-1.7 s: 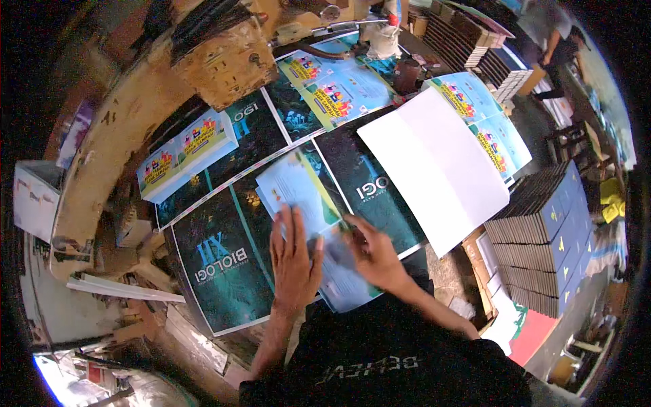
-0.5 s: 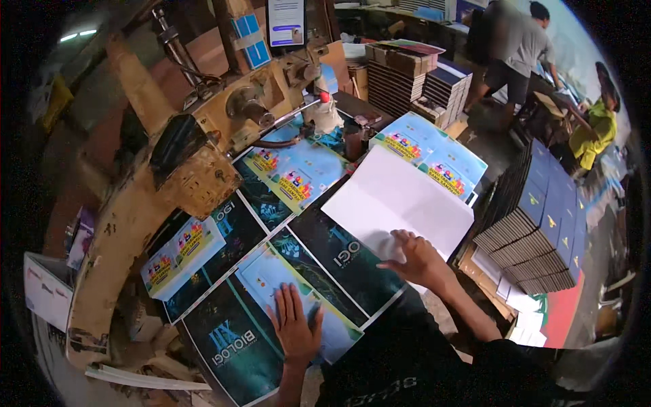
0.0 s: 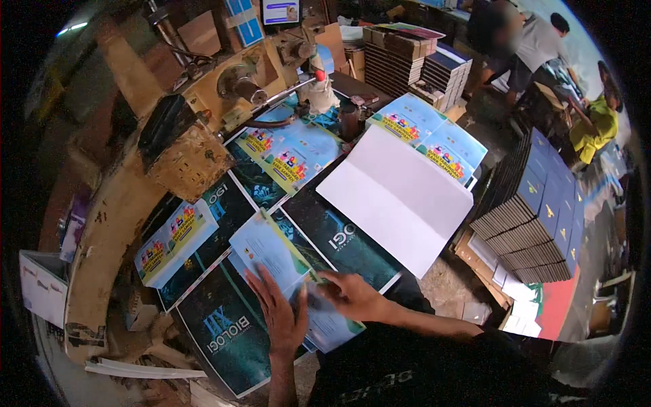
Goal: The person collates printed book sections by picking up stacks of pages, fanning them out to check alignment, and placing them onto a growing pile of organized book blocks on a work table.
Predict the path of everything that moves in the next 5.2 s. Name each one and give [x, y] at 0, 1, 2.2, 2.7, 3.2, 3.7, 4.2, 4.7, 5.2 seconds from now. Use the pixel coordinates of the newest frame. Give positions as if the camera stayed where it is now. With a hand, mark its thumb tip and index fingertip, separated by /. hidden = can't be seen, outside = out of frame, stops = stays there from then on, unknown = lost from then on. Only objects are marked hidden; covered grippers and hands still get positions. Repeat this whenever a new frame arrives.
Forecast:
blue printed cover sheet with white back: [397, 197] [313, 276] [290, 291] [284, 285] [293, 285] [293, 285] hidden hidden hidden
blue printed cover sheet with white back: hidden [396, 194] [396, 194] [396, 194] [396, 194] [391, 189] [308, 284] [297, 285] hidden
blue printed cover sheet with white back: hidden hidden hidden hidden hidden hidden [397, 201] [389, 191] [301, 287]
left hand: [298, 292]/[265, 268] [304, 291]/[271, 275] [265, 252]/[243, 236] [276, 265]/[251, 245] [312, 289]/[280, 273] [309, 289]/[289, 271] [305, 290]/[268, 268] [314, 290]/[279, 272] [301, 288]/[266, 271]
right hand: [319, 294]/[314, 271] [331, 281]/[345, 278] [322, 341]/[306, 296] [322, 328]/[293, 303] [375, 248]/[390, 210] [393, 241]/[389, 238] [326, 282]/[319, 258] [391, 246]/[392, 224] [322, 287]/[334, 286]

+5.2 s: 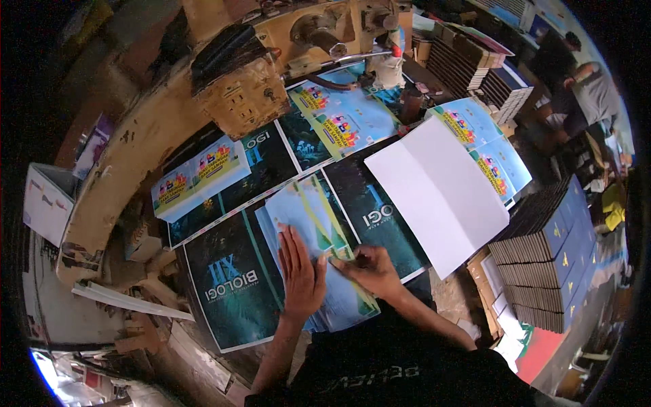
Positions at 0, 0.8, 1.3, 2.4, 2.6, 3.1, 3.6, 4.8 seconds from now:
blue printed cover sheet with white back: [438, 193] [438, 193] [438, 193] [438, 193] [438, 181] [425, 195] [325, 247] hidden
blue printed cover sheet with white back: hidden hidden hidden hidden hidden [497, 204] [497, 204] [355, 231]
left hand: [321, 256]/[291, 229] [307, 253]/[285, 229] [285, 210]/[269, 188] [329, 255]/[305, 235] [338, 278]/[318, 256] [316, 271]/[304, 246] [321, 263]/[302, 233] [341, 259]/[303, 227]
right hand: [343, 261]/[354, 263] [326, 288]/[339, 235] [329, 313]/[312, 270] [406, 240]/[440, 203] [405, 240]/[429, 212] [389, 243]/[388, 202] [326, 307]/[320, 263] [380, 266]/[373, 246]

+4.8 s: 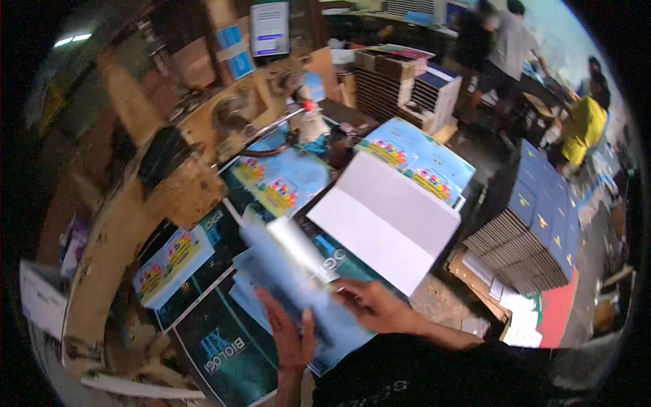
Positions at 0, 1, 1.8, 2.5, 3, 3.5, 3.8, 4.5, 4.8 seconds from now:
blue printed cover sheet with white back: [303, 285] [295, 312] stops
left hand: [309, 310]/[268, 291] [309, 314]/[280, 298] [311, 310]/[280, 295] unknown
right hand: [344, 306]/[332, 290] [258, 29]/[269, 3] [283, 36]/[281, 19] [279, 54]/[275, 34] [289, 48]/[289, 27] [357, 272]/[374, 221] [354, 233]/[360, 207] [284, 62]/[281, 42] [308, 123]/[305, 100]

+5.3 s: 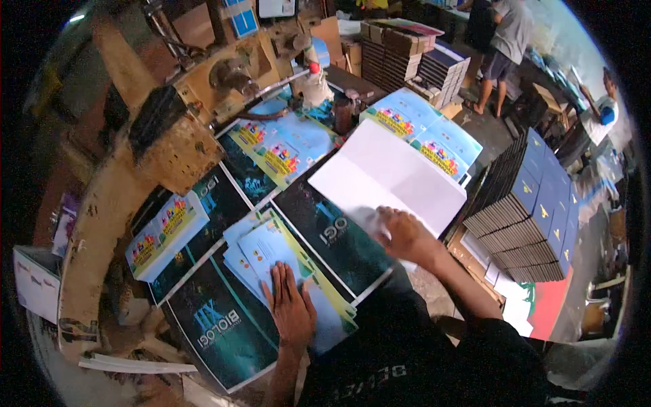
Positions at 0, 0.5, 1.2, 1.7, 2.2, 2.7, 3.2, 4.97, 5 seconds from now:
blue printed cover sheet with white back: [389, 190] [296, 283] [286, 284] [296, 279] stops
blue printed cover sheet with white back: hidden [387, 190] [387, 190] [387, 190] [387, 190] [387, 190] [387, 190] [365, 188] [352, 197]
left hand: [306, 287]/[285, 266] [292, 274]/[255, 252] [293, 274]/[272, 253] [305, 280]/[277, 259] unknown
right hand: [374, 239]/[384, 209] [318, 284]/[314, 255] [321, 320]/[310, 286] [300, 25]/[305, 5] [290, 11]/outside [299, 29]/outside [289, 16]/outside [378, 237]/[363, 215] [368, 247]/[352, 225]

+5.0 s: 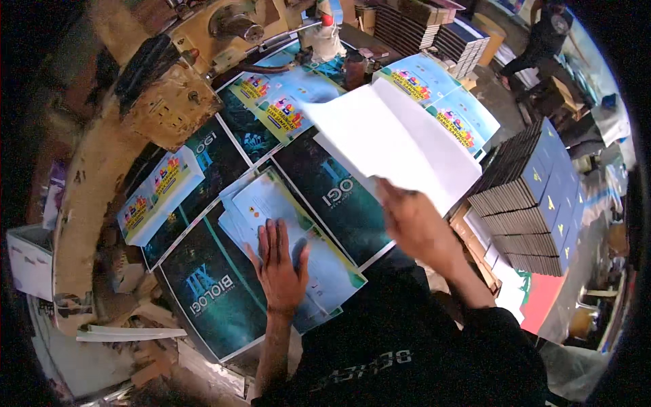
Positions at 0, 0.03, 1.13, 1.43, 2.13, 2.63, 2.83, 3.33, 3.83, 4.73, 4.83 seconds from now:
blue printed cover sheet with white back: [378, 151] [364, 159] [285, 252] [289, 249] [289, 249] [289, 249] hidden hidden hidden hidden hidden
blue printed cover sheet with white back: [423, 151] [423, 151] [423, 151] [423, 151] [406, 147] [334, 178] [296, 246] [293, 251] hidden hidden hidden
blue printed cover sheet with white back: hidden hidden hidden hidden hidden [409, 154] [409, 154] [389, 156] [299, 252] [282, 250] [283, 252]
left hand: [307, 252]/[274, 224] [304, 249]/[269, 222] [253, 214]/[231, 192] [302, 252]/[273, 227] [311, 258]/[277, 233] [306, 258]/[271, 228] [298, 252]/[260, 225] [312, 257]/[282, 229] [307, 253]/[276, 227] [280, 234]/[260, 209] [266, 222]/[246, 199]
right hand: [389, 206]/[375, 180] [378, 215]/[363, 189] [305, 288]/[286, 273] [334, 286]/[317, 232] [402, 200]/[403, 196] [364, 239]/[344, 200] [326, 260]/[324, 224] [385, 228]/[369, 191] [350, 229]/[358, 192] [320, 300]/[305, 254] [319, 304]/[302, 259]

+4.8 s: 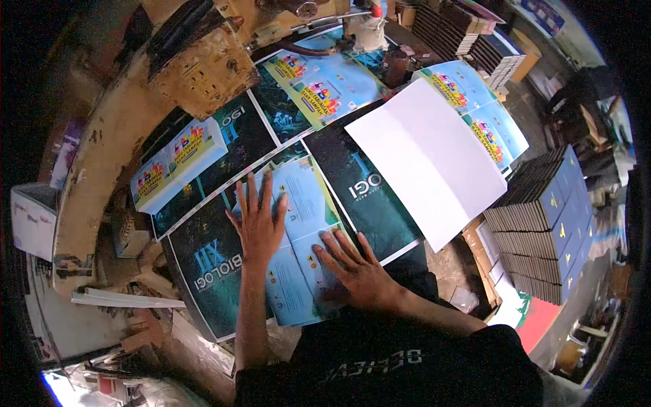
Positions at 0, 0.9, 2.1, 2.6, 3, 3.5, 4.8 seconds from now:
blue printed cover sheet with white back: [303, 239] [310, 228] [315, 225] [304, 232] [304, 232] [304, 232] hidden
blue printed cover sheet with white back: hidden hidden hidden hidden hidden [400, 178] [319, 228]
left hand: [286, 206]/[269, 180] [275, 181]/[254, 163] [286, 179]/[268, 158] [270, 203]/[256, 183] [330, 241]/[294, 213] [333, 238]/[300, 212] [320, 239]/[289, 209]
right hand: [328, 296]/[318, 248] [334, 276]/[309, 252] [295, 284]/[285, 251] [293, 308]/[276, 273] [367, 218]/[378, 193] [412, 182]/[409, 164] [349, 234]/[349, 214]

